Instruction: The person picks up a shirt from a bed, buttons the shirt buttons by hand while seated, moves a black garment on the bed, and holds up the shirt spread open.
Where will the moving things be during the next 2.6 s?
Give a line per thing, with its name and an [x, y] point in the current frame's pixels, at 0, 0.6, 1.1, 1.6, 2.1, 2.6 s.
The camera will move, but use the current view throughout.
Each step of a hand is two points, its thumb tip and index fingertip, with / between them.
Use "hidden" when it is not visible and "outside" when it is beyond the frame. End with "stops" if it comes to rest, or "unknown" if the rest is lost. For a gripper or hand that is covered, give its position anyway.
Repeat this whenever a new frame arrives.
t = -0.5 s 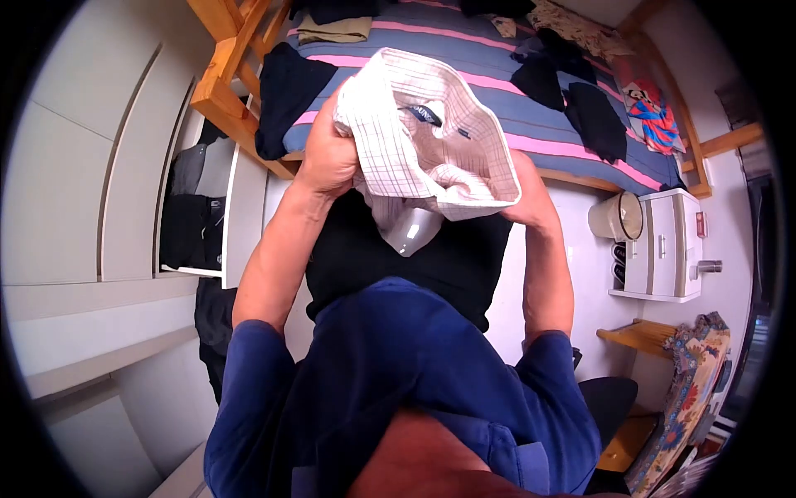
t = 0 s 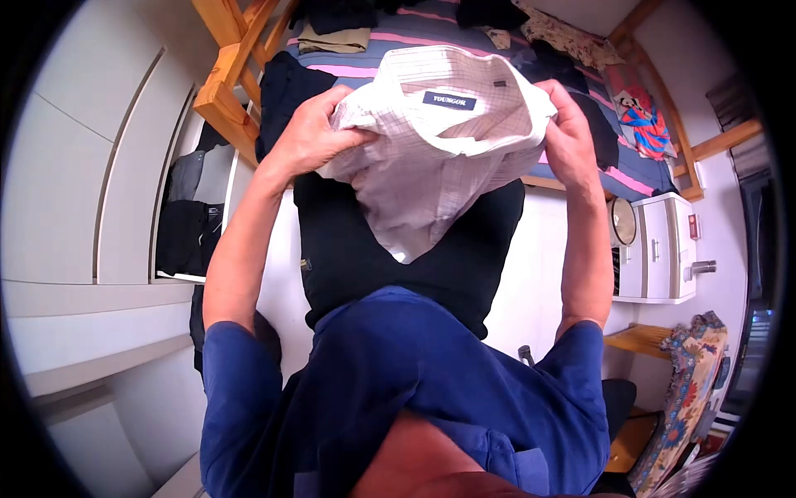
white checked shirt: [429, 143] [414, 129] [421, 104] [422, 94] [425, 70] [423, 87]
left hand: [370, 137]/[369, 105] [343, 72]/[340, 56] [327, 19]/[304, 19] outside outside outside
right hand: [530, 112]/[522, 98] [537, 132]/[531, 116] [563, 25]/[573, 30] [615, 30]/[612, 20] [633, 9]/[626, 6] [622, 63]/[622, 59]

